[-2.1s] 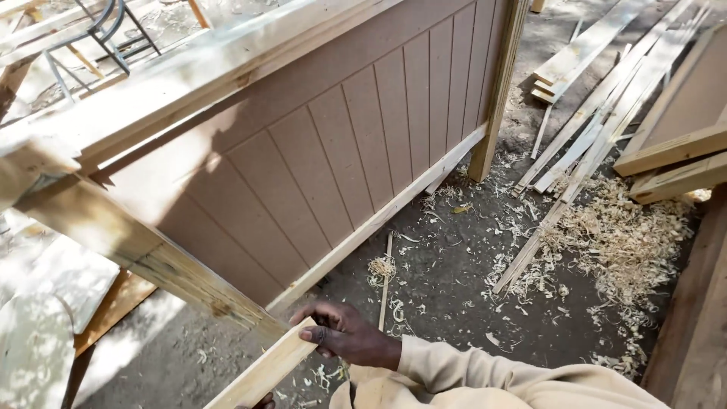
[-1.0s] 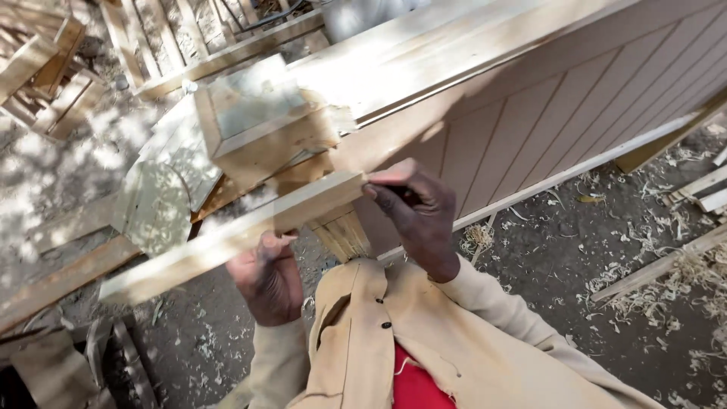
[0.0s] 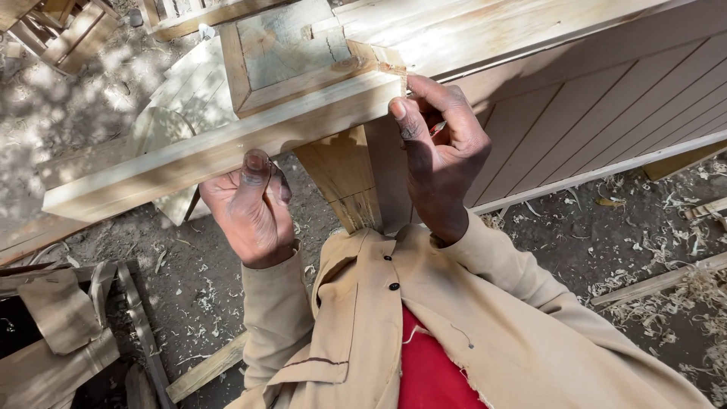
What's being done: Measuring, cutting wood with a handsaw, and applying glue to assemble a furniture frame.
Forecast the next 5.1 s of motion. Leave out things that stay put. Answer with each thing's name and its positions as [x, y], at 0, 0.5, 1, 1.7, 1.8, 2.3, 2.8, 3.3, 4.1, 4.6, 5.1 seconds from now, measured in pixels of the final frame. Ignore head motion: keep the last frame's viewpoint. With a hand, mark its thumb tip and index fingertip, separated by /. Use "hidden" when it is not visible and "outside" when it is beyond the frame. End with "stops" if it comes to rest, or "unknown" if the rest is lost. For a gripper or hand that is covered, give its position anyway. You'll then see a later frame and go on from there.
short pale wooden strip: [225, 148] [229, 145] [240, 133] [265, 131] [257, 131] [239, 142] [251, 140] [365, 114] hidden hidden hidden
red pencil: [436, 128] hidden hidden hidden hidden [460, 119] [462, 120] [464, 117] [463, 118] hidden hidden
left hand: [251, 156]/[247, 142] [255, 158]/[251, 148] [252, 155]/[257, 160] [242, 159]/[255, 171] [248, 159]/[261, 169] [267, 151]/[281, 152] [267, 152]/[285, 148] [279, 166]/[295, 153] [273, 154]/[273, 156] unknown
right hand: [397, 106]/[407, 86] [393, 107]/[405, 85] [403, 103]/[410, 89] [413, 110]/[422, 80] [406, 109]/[419, 71] [401, 95]/[409, 86] [409, 91]/[413, 86] [415, 93]/[416, 85] [413, 114]/[434, 118] unknown

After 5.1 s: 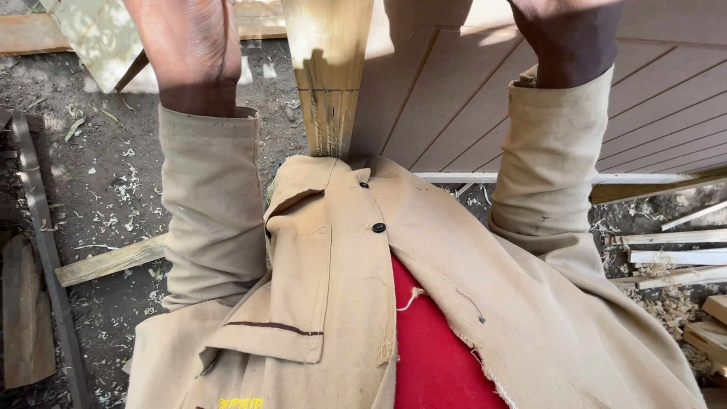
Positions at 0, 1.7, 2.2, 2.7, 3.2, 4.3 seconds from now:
right hand: [458, 59]/[466, 57] [398, 7]/outside unknown

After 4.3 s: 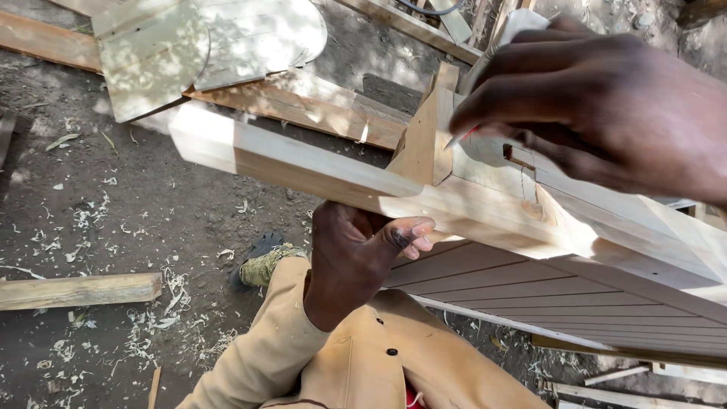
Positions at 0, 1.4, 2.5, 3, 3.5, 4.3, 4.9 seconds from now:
short pale wooden strip: [381, 184] [376, 198] outside outside outside outside outside
red pencil: [466, 134] [468, 162] hidden outside outside outside outside
left hand: [424, 220]/[423, 214] [420, 230]/[415, 224] outside outside outside outside outside
right hand: [504, 123]/[464, 116] [490, 170]/[465, 167] outside outside outside outside outside

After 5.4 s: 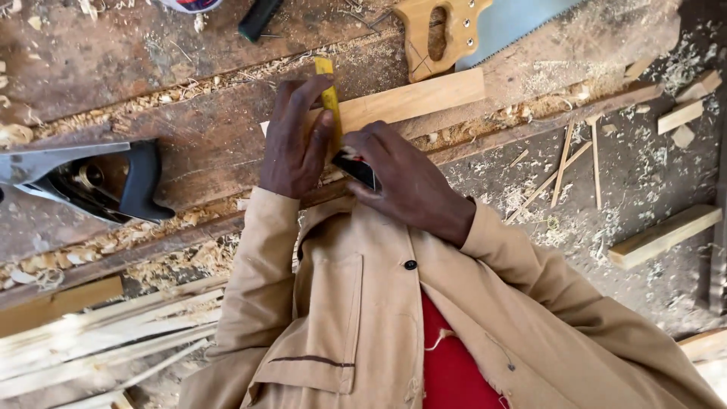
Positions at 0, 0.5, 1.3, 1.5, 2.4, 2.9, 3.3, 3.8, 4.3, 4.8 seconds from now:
short pale wooden strip: [377, 108] [376, 124] [369, 110] [378, 111] [371, 108] [368, 111] [368, 117] [373, 127] [406, 120] [399, 122]
red pencil: [491, 72] [430, 145] [390, 132] [390, 138] [369, 106] [374, 128] [380, 149] [389, 146] [398, 144] [426, 149]
yellow and black try square: [334, 131] [400, 130] [350, 117] [342, 114] [346, 120] [343, 121] [342, 133] [423, 112] [368, 126] [368, 125]
left hand: [338, 115]/[337, 85] [329, 172]/[323, 152] [348, 171]/[341, 104] [349, 167]/[344, 119] [344, 161]/[339, 123] [342, 161]/[340, 121] [348, 151]/[341, 134] [330, 141]/[334, 119] [355, 157]/[358, 138] [338, 148]/[354, 139]
right hand: [359, 185]/[352, 138] [391, 172]/[406, 148] [376, 147]/[385, 123] [375, 141]/[373, 131] [381, 118]/[366, 101] [388, 146]/[372, 125] [373, 183]/[373, 150] [442, 144]/[449, 118] [377, 183]/[386, 136] [413, 146]/[406, 136]

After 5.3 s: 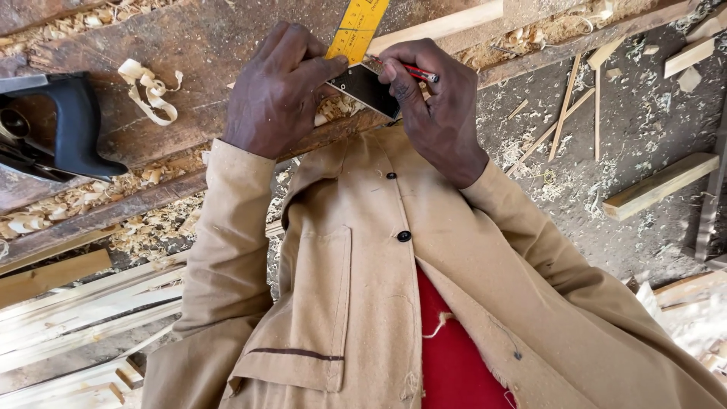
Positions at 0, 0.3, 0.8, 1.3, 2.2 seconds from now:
short pale wooden strip: [386, 42] [388, 39] [387, 37] [350, 46] outside
red pencil: [409, 70] [415, 64] [394, 68] outside outside
yellow and black try square: [352, 45] [355, 42] [358, 27] outside outside
left hand: [324, 76]/[339, 67] [326, 77]/[342, 62] [337, 89]/[339, 63] [331, 71]/[318, 50] outside
right hand: [389, 60]/[387, 56] [397, 52]/[391, 50] [377, 73]/[382, 49] outside outside

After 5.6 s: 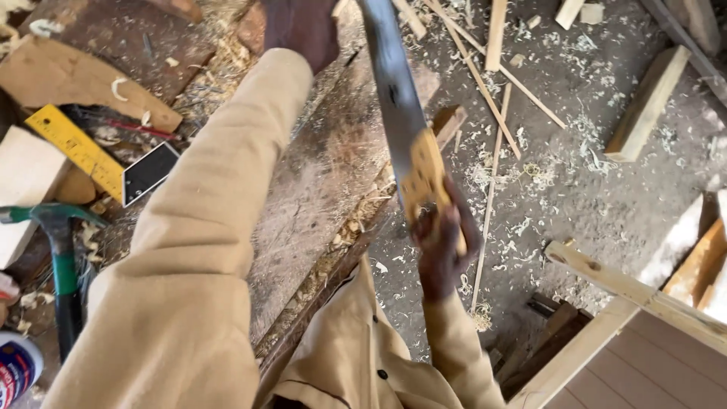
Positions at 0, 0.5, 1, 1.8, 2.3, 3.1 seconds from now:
short pale wooden strip: [340, 7] outside [334, 6] outside outside outside
handsaw with tan wooden handle: [403, 114] [377, 20] [382, 105] outside [383, 109] outside
left hand: [328, 21]/outside [327, 26]/outside [325, 26]/outside [318, 44]/outside [323, 41]/outside [323, 40]/outside
right hand: [455, 214]/[438, 184] [413, 100]/[409, 68] [412, 205]/[416, 177] [375, 29]/outside [420, 208]/[415, 180] [385, 6]/outside

